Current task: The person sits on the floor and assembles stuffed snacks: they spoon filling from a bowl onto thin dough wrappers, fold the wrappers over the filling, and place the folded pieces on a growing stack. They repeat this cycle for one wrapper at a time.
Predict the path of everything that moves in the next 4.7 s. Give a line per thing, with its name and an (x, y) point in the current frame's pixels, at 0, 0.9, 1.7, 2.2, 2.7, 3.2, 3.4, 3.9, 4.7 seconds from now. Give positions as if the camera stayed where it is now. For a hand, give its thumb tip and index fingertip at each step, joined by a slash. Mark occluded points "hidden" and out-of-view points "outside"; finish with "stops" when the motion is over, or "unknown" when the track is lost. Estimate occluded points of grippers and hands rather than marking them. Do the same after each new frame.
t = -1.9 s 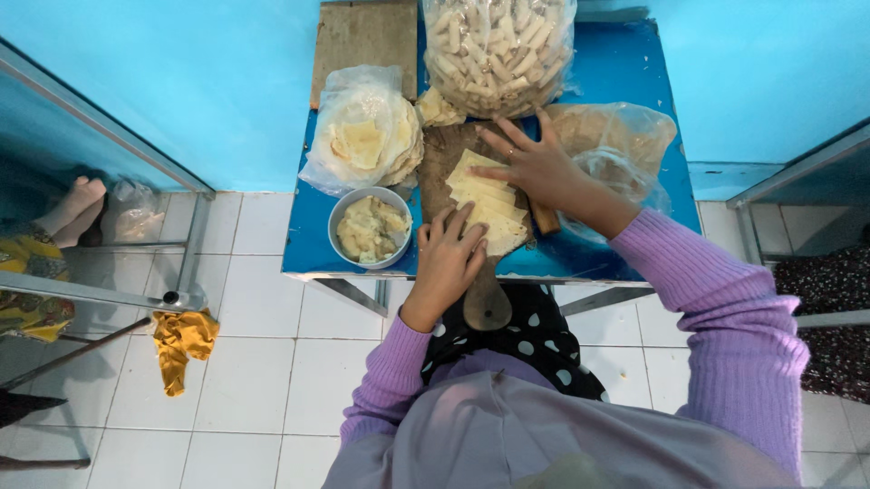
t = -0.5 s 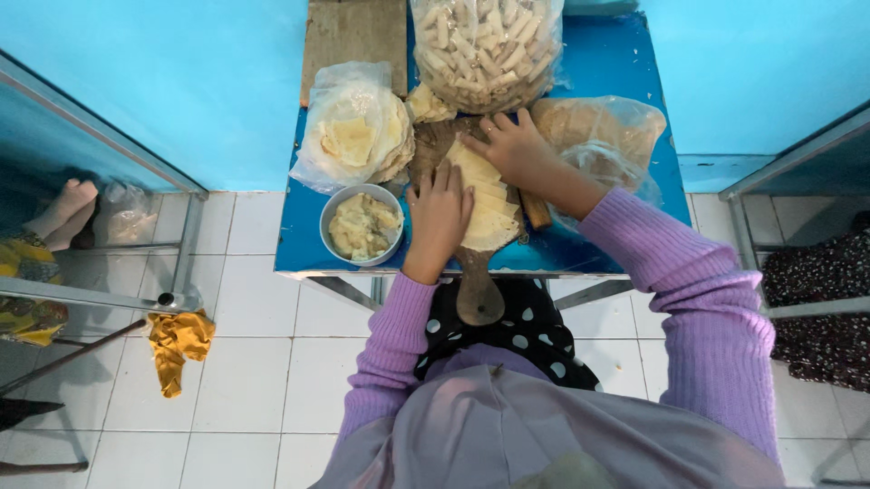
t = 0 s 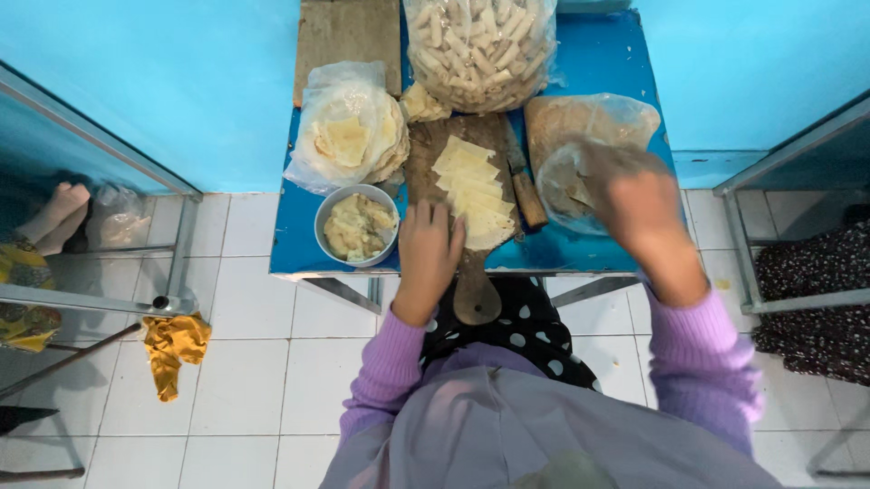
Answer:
pale plastic spoon: (582, 194) (582, 200) (606, 203) (497, 237) (486, 238) (532, 216) (631, 200) (591, 196) (595, 203)
thin yellow dough wrapper: (485, 234) (482, 235) (475, 242) (469, 247) (471, 247) stops
left hand: (462, 221)/(447, 209) (461, 235)/(448, 223) (452, 245)/(439, 225) (452, 247)/(433, 222) (446, 244)/(428, 221) (449, 244)/(445, 223) (453, 245)/(452, 225) (459, 248)/(459, 231) (460, 253)/(465, 244)
right hand: (595, 178)/(577, 142) (595, 214)/(618, 190) (646, 213)/(664, 196) (541, 238)/(549, 220) (518, 249)/(529, 231) (577, 233)/(592, 221) (663, 217)/(683, 207) (602, 212)/(621, 190) (487, 243)/(493, 219)

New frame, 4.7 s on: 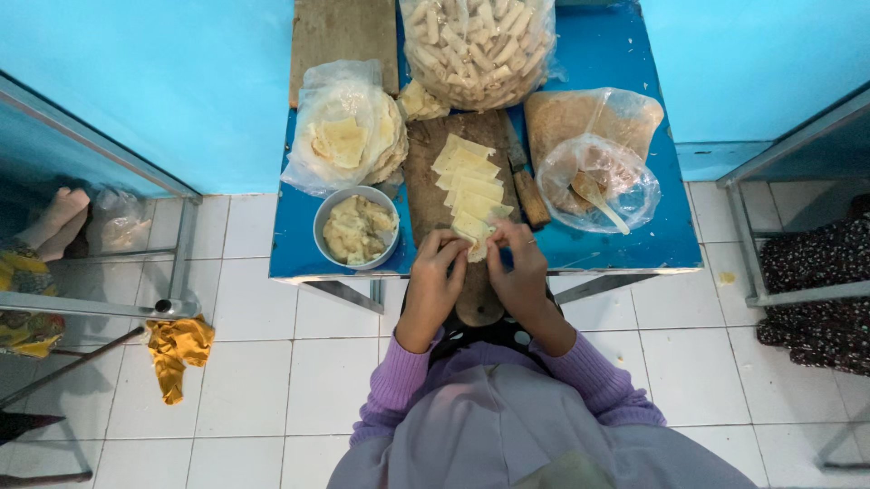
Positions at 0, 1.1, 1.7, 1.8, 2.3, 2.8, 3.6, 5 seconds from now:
thin yellow dough wrapper: (476, 242) (473, 239) (471, 238) (470, 241) (469, 232) (466, 227) (463, 208) hidden
left hand: (462, 254)/(466, 244) (468, 257)/(467, 244) (463, 248)/(461, 239) (464, 252)/(461, 241) (458, 234)/(459, 231) (459, 234)/(456, 229) (457, 222)/(449, 191) (467, 228)/(445, 216)
right hand: (489, 242)/(495, 219) (483, 253)/(486, 218) (478, 249)/(473, 218) (477, 248)/(472, 217) (474, 234)/(468, 197) (471, 231)/(461, 205) (475, 214)/(474, 187) outside

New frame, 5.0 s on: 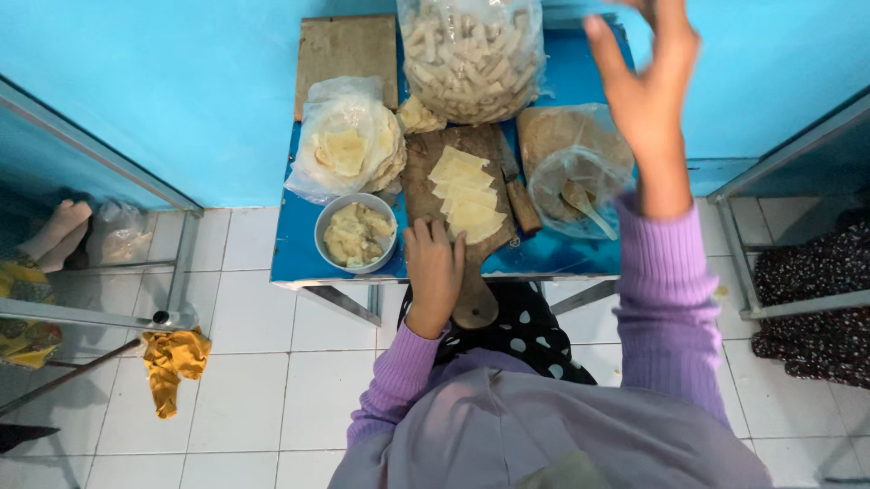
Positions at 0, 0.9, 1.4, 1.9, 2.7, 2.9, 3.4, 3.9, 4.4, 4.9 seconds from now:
pale plastic spoon: (586, 208) (589, 203) (597, 212) (482, 237) (488, 230) (545, 213) (582, 202) stops
thin yellow dough wrapper: (477, 224) (478, 230) (472, 239) (470, 242) (471, 237) (471, 234) (472, 232) (468, 234) stops
left hand: (462, 235)/(441, 224) (454, 236)/(448, 220) (449, 253)/(434, 221) (446, 243)/(427, 215) (450, 243)/(428, 214) (450, 246)/(431, 216) (454, 250)/(449, 224) (456, 254)/(459, 246) (458, 256)/(462, 242) (464, 264)/(463, 245)
right hand: (589, 21)/outside (590, 210)/(612, 185) (630, 224)/(658, 204) (516, 239)/(527, 212) (525, 233)/(541, 211) (585, 225)/(605, 206) (533, 233)/(541, 220) (488, 244)/(502, 214) (472, 258)/(478, 226) (481, 252)/(478, 222)

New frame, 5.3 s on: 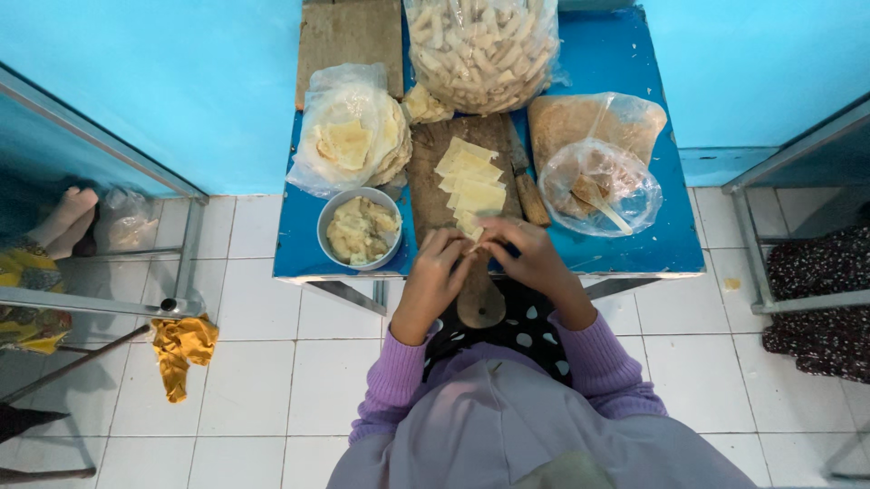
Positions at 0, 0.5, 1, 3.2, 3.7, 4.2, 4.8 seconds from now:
pale plastic spoon: (600, 202) (600, 202) (600, 202) (600, 202) (598, 204) (602, 198) (539, 223)
thin yellow dough wrapper: (477, 198) (477, 198) (477, 198) (477, 198) (477, 198) (481, 201) (466, 238)
left hand: (469, 259)/(468, 245) (464, 242)/(464, 236) (460, 236)/(462, 230) (467, 220)/(448, 201) (466, 215)/(452, 209) (467, 211)/(455, 189) (443, 249)/(426, 213)
right hand: (484, 245)/(478, 219) (483, 239)/(471, 210) (480, 231)/(469, 195) unknown

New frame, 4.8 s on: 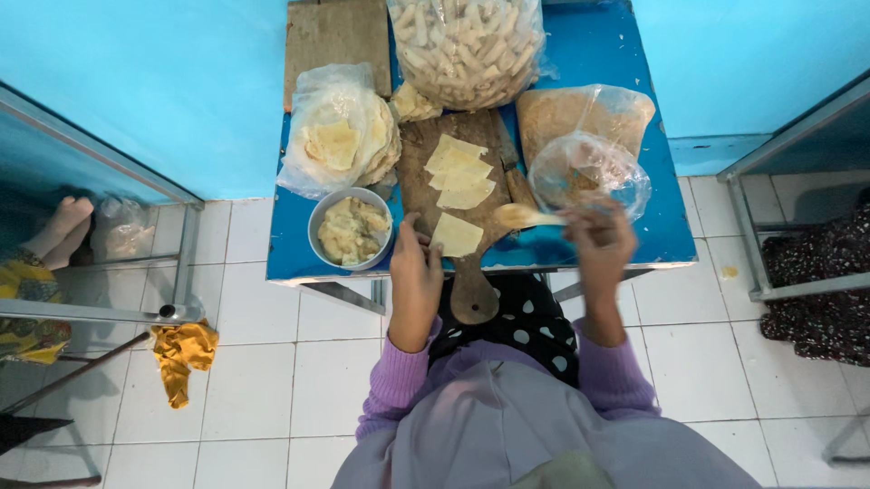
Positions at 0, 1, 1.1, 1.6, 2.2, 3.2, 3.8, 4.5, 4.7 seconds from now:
pale plastic spoon: (530, 217) (479, 232) (481, 242) (474, 229) (588, 194) stops
left hand: (435, 246)/(417, 212) (435, 237)/(418, 213) (435, 238)/(418, 214) (436, 239)/(418, 215) (449, 246)/(446, 227) (451, 246)/(450, 236) (453, 260)/(451, 239) (446, 241)/(447, 235) (448, 247)/(447, 237)
right hand: (576, 217)/(590, 200) (520, 238)/(534, 222) (521, 240)/(537, 221) (508, 236)/(517, 223) (598, 208)/(614, 189) (465, 240)/(468, 205) (467, 246)/(460, 220) (463, 236)/(462, 215) (465, 241)/(463, 225)

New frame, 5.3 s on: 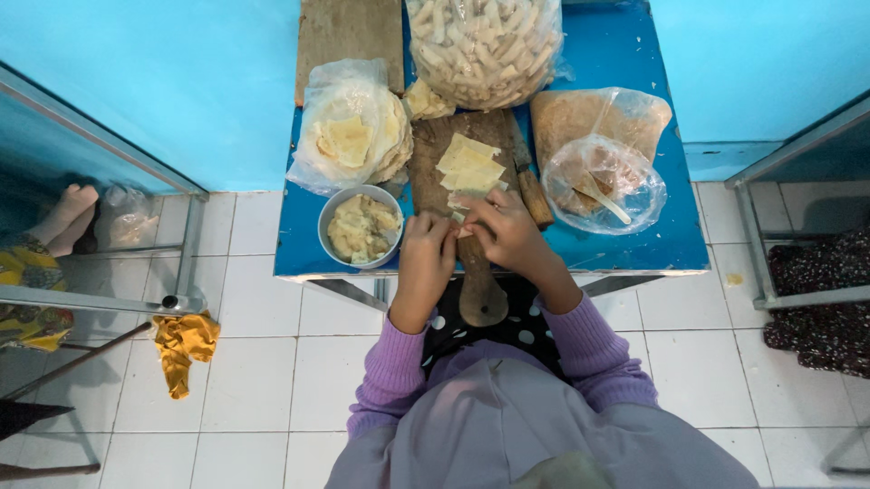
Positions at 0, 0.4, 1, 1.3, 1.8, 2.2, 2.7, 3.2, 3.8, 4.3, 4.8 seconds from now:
pale plastic spoon: (602, 197) (602, 197) (602, 197) (602, 197) (601, 195) (600, 194) (604, 192) (608, 194) (524, 212) (479, 231) (588, 206)
thin yellow dough wrapper: (461, 225) (456, 221) (458, 208) (502, 227) hidden hidden hidden hidden hidden hidden hidden
thin yellow dough wrapper: (474, 190) (474, 190) (474, 190) (474, 190) (474, 190) (486, 193) (477, 219) (482, 228) (467, 232) stops
left hand: (451, 234)/(453, 227) (449, 230)/(447, 225) (457, 223)/(439, 194) (478, 232)/(459, 199) (469, 201)/(446, 191) (467, 199)/(458, 185) (463, 222)/(452, 203) (466, 222)/(461, 209) (443, 232)/(432, 213) (440, 238)/(416, 204) (441, 242)/(436, 217)
right hand: (471, 227)/(455, 197) (464, 225)/(451, 196) (468, 216)/(467, 180) (511, 231)/(498, 177) (612, 16)/outside (604, 204)/(620, 187) (607, 199)/(623, 176) (645, 202)/(659, 179) (570, 216)/(578, 198) (517, 236)/(522, 219) (637, 214)/(649, 205)

